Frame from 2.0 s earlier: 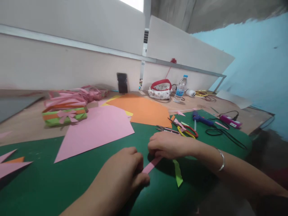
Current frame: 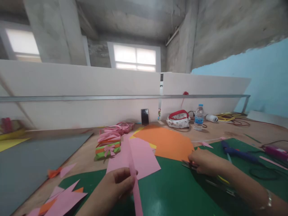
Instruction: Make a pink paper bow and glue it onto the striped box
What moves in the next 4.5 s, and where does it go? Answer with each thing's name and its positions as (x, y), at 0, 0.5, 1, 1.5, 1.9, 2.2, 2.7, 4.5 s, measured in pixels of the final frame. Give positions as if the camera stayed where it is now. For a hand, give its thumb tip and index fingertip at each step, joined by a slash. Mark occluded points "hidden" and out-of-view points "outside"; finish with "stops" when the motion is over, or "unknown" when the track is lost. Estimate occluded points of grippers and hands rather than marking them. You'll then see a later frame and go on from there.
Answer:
long pink paper strip: (133, 171) (134, 175) (136, 177) (138, 178) (141, 166) (143, 164) (142, 161) hidden
pink-handled thread snips: (189, 164) (191, 159) (188, 157) (152, 196) (163, 169) (166, 167) (169, 162) (160, 160)
right hand: (201, 168)/(194, 168) (201, 164)/(196, 166) (199, 164)/(194, 162) (155, 188)/(158, 192) (168, 154)/(167, 164) (171, 151)/(168, 157) (172, 158)/(164, 162) (153, 175)/(153, 171)

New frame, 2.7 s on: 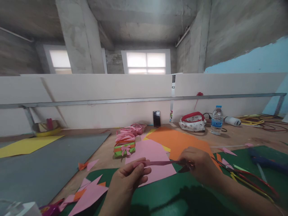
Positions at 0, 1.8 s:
pink-handled thread snips: (185, 167) (177, 163)
right hand: (189, 162)/(181, 165) (170, 178)/(169, 173)

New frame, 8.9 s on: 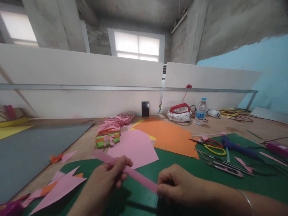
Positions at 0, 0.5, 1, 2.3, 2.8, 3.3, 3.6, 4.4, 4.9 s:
long pink paper strip: (130, 172) (101, 174) (74, 176) stops
large pink paper sheet: (133, 149) (133, 149) (133, 149) (140, 178) (140, 187) (171, 110) (163, 103) (137, 151) (133, 148)
orange paper sheet: (175, 139) (175, 139) (175, 139) (175, 139) (175, 139) (175, 139) (175, 139) (174, 137) (169, 149)
right hand: (159, 193)/(161, 200) (160, 197)/(161, 204) (161, 201)/(159, 211) outside unknown

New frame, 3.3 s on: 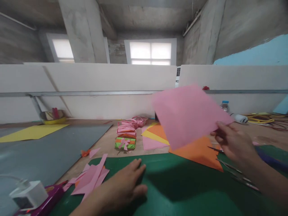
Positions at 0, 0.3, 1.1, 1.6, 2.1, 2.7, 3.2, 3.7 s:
large pink paper sheet: (189, 114) (180, 107) (154, 154) (150, 150) (151, 149) (151, 149) (151, 150) (166, 164)
orange paper sheet: (198, 152) (198, 152) (193, 143) (187, 155) (185, 167) (184, 168) (190, 168) (209, 156)
left hand: (146, 191)/(147, 168) (167, 215)/(171, 200) (172, 207)/(164, 176) (164, 187)/(160, 166) (163, 189)/(160, 168) (163, 190)/(160, 169) (162, 191)/(159, 169) (161, 194)/(156, 191)
right hand: (213, 123)/(217, 126) (204, 139)/(200, 135) (189, 159)/(187, 153) (192, 171)/(191, 175) (190, 188)/(191, 190) (187, 198)/(191, 195) (197, 198)/(196, 197) (202, 178)/(198, 179)

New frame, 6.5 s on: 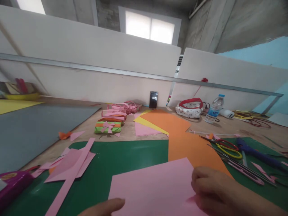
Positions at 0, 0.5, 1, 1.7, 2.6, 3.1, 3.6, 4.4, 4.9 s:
large pink paper sheet: (155, 192) (174, 186) (169, 177) (160, 172) (155, 171) (156, 179) (154, 182) (157, 185) (160, 186)
right hand: (203, 198)/(205, 206) (190, 173)/(190, 178) (187, 160)/(190, 163) (188, 151)/(181, 143) (188, 150)/(181, 151) (185, 152)/(180, 155) (185, 155)/(181, 160) (186, 157)/(184, 162) (184, 157)/(179, 161)

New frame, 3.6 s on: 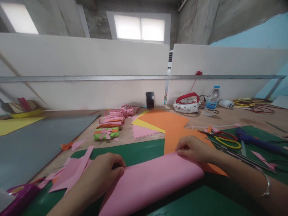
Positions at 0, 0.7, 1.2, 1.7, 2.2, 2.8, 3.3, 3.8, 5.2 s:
large pink paper sheet: (151, 182) (154, 184) (158, 184) (162, 182) (162, 182) (161, 186) (155, 185) (158, 187) (155, 189)
left hand: (122, 169)/(125, 176) (123, 171)/(125, 177) (140, 172)/(148, 179) (150, 167)/(149, 169) (155, 180)/(150, 174) (151, 210)/(160, 165) (152, 209)/(160, 164) (152, 208)/(160, 163) (153, 211)/(160, 165)
right hand: (181, 152)/(178, 157) (183, 153)/(181, 159) (181, 153)/(177, 158) (181, 154)/(176, 157) (181, 154)/(177, 157) (181, 153)/(177, 157) (170, 207)/(165, 206) outside/(182, 215) (177, 209)/(165, 214)

